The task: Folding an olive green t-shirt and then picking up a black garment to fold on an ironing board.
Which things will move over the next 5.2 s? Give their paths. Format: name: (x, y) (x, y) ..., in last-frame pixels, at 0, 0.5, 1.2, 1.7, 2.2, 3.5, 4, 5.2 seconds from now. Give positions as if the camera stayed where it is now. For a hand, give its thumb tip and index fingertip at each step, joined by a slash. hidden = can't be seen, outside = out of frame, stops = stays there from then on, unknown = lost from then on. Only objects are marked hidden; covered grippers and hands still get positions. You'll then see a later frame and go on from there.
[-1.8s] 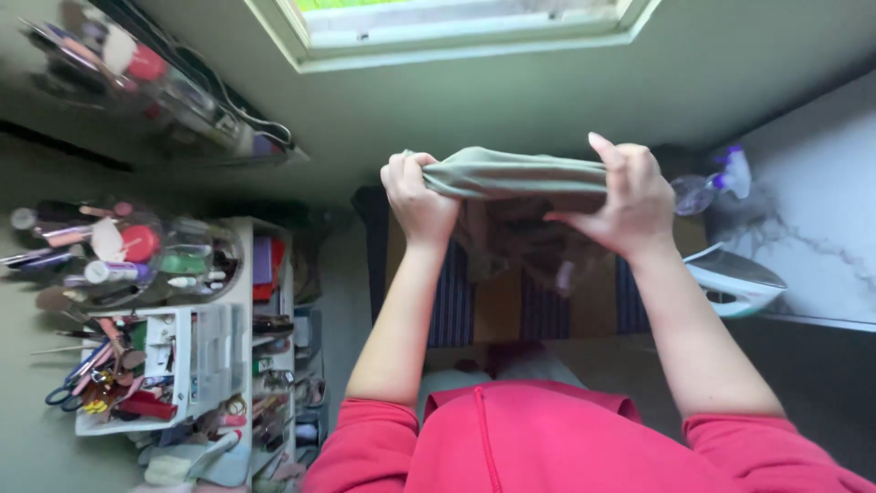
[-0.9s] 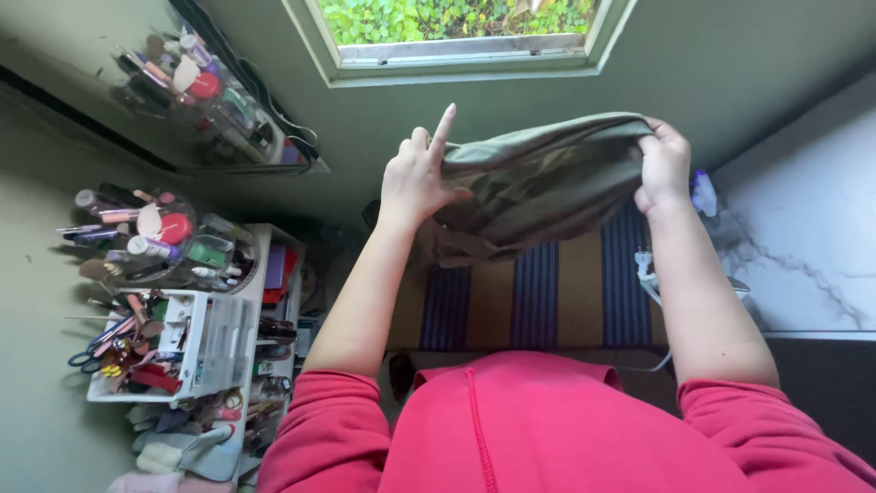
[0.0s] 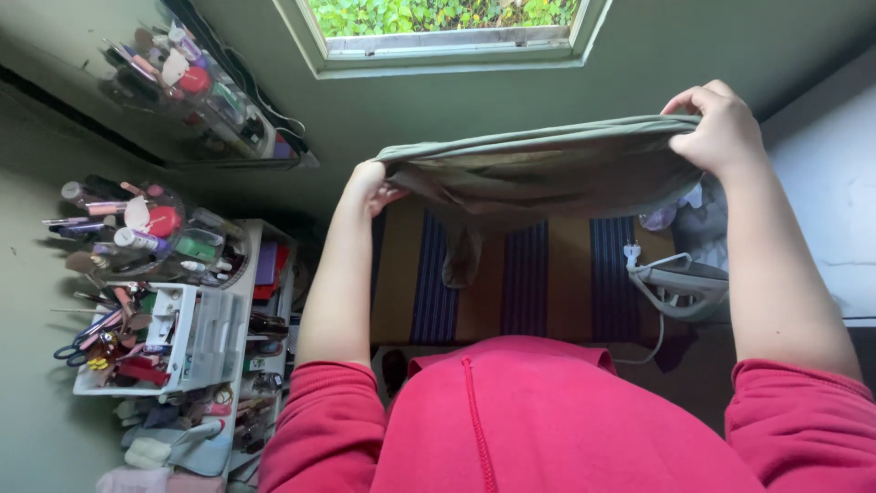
olive green t-shirt: (537, 171) (529, 189) (542, 164) (524, 150) (545, 143) (530, 142) (537, 112) (528, 77)
left hand: (390, 162)/(402, 162) (363, 172)/(382, 138) (392, 150)/(401, 128) (355, 100)/(362, 88) (365, 88)/(363, 73) (356, 78)/(376, 72) (353, 12)/(366, 10) (339, 10)/outside
right hand: (686, 140)/(671, 120) (715, 154)/(703, 139) (732, 108)/(727, 96) (723, 91)/(724, 84) (803, 67)/(804, 63) (745, 86)/(752, 89) (812, 9)/(820, 13) outside

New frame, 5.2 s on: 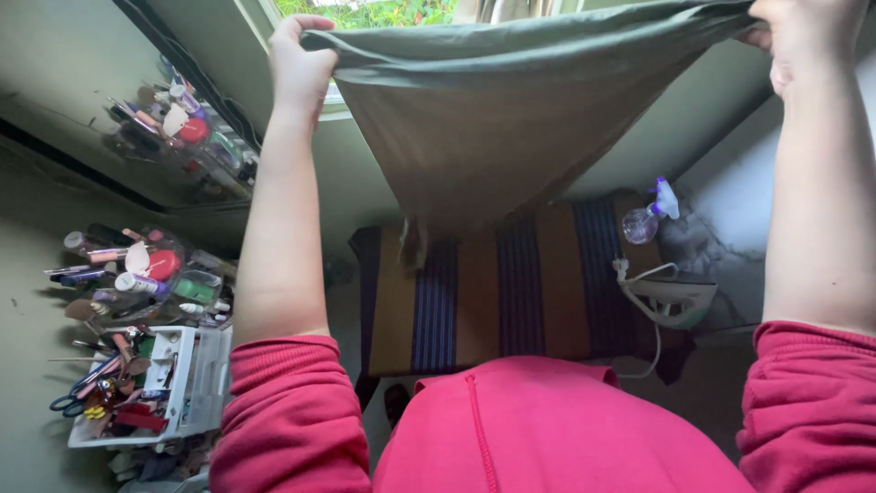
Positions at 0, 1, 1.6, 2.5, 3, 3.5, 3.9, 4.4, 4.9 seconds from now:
olive green t-shirt: (500, 110) (485, 136) (486, 203) (497, 407) (495, 357) (520, 261) (494, 319) (488, 357) (497, 336)
left hand: (325, 62)/(331, 27) (237, 60)/(245, 51) (276, 166)/(293, 150) (157, 381)/(179, 349) (292, 274)/(307, 251) (269, 266)/(270, 274) (365, 411)/(379, 393) (356, 430)/(369, 420) (343, 432)/(345, 411)
right hand: (763, 4)/outside (733, 80)/(685, 57) (731, 117)/(706, 98) unknown

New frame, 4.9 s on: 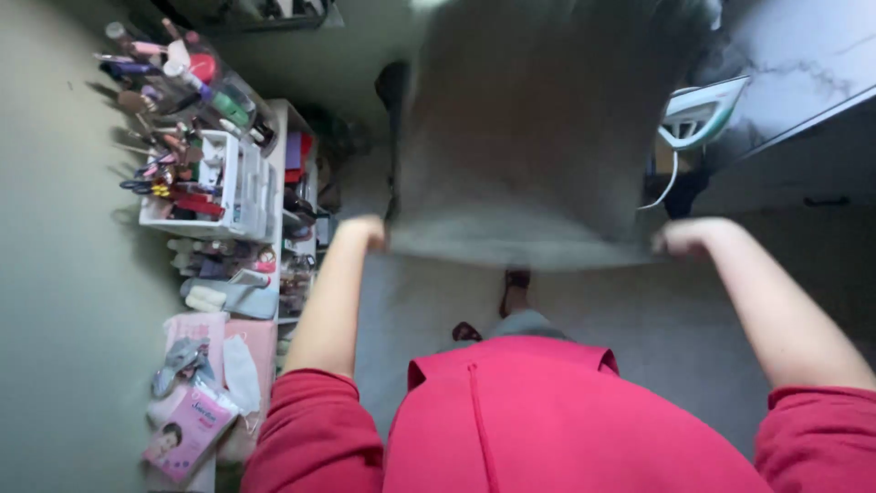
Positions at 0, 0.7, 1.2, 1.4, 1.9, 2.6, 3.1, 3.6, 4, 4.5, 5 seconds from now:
olive green t-shirt: (531, 130) (516, 194) (534, 125) (512, 90) outside (499, 149) (500, 141) (501, 173) (535, 175) (539, 92) outside
left hand: (381, 229)/(382, 214) (339, 131)/(359, 126) (318, 95)/(333, 84) (308, 30)/(322, 11) outside (402, 229)/(414, 224) (492, 235)/(502, 231) (463, 228)/(463, 190) (431, 225)/(441, 223) (337, 114)/(341, 92) outside
right hand: (658, 239)/(660, 248) (734, 110)/(711, 101) (767, 43)/(745, 31) outside outside (660, 193)/(656, 199) (508, 257)/(500, 205) (517, 180)/(515, 188) (625, 70)/(615, 73) outside outside

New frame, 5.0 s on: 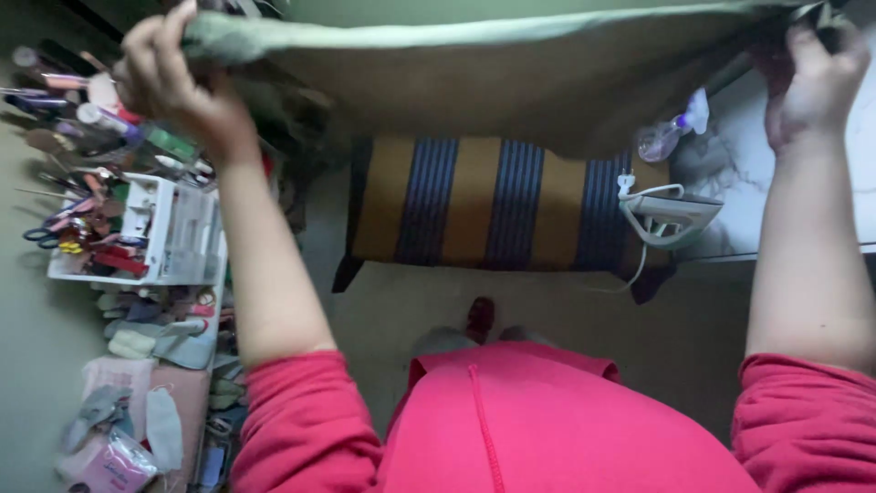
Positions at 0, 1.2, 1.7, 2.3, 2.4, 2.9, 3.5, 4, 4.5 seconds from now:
olive green t-shirt: (520, 75) (463, 193) (464, 164) (459, 158) (461, 157) (462, 156) (453, 138) (462, 179) (462, 181)
left hand: (217, 44)/(200, 17) (360, 278)/(348, 280) (343, 185)/(353, 187) (395, 181)/(388, 165) (407, 180)/(394, 157) (418, 178)/(402, 153) (327, 163)/(326, 156) (334, 279)/(333, 292) (362, 254)/(358, 252)
right hand: (794, 35)/(810, 16) (589, 262)/(597, 258) (597, 182)/(591, 185) (563, 198)/(583, 172) (562, 198)/(576, 174) (588, 182)/(592, 175) (641, 152)/(648, 136) (614, 212)/(607, 204) (610, 209)/(603, 203)

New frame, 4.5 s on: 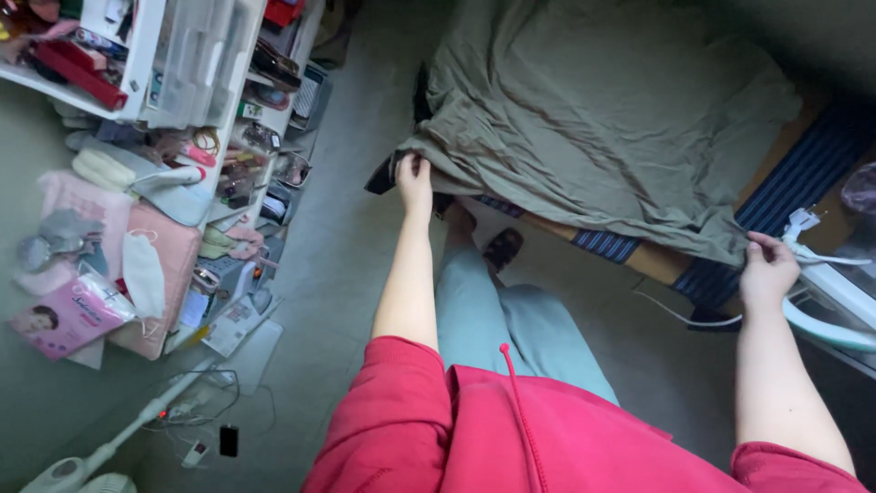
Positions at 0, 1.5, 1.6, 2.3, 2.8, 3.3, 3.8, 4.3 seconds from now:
olive green t-shirt: (595, 123) (642, 109) (647, 108) (596, 121) (579, 116) (578, 102) (561, 82) (596, 66)
left hand: (424, 163)/(418, 157) (396, 119)/(362, 96) (395, 112)/(364, 84) (496, 182)/(493, 171) (587, 236)/(579, 232) (524, 194)/(535, 187) (497, 212)/(509, 191) (431, 95)/(442, 86)
right hand: (755, 247)/(752, 235) (823, 247)/(840, 238) (840, 245)/(857, 238) (656, 257)/(667, 244) (608, 261)/(610, 248) (664, 179)/(702, 156) (670, 144)/(677, 130) (768, 130)/(780, 123)

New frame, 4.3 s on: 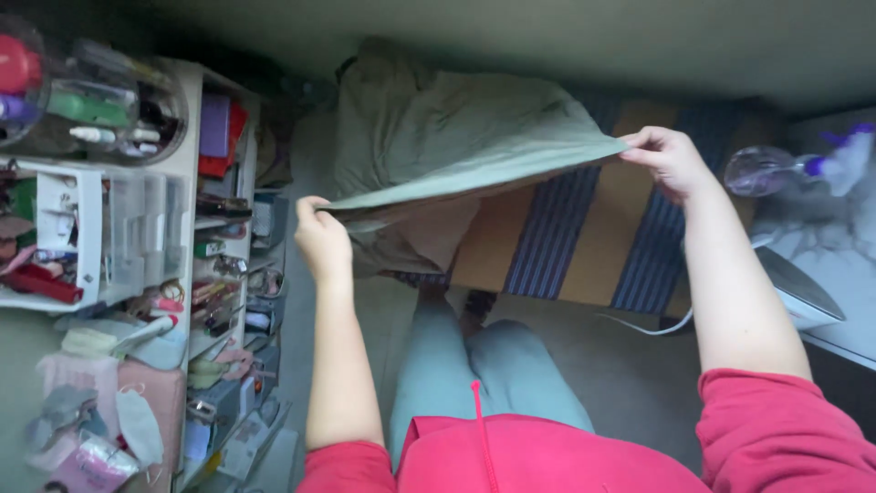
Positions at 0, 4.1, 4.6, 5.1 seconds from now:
olive green t-shirt: (452, 153) hidden (645, 231) (495, 274)

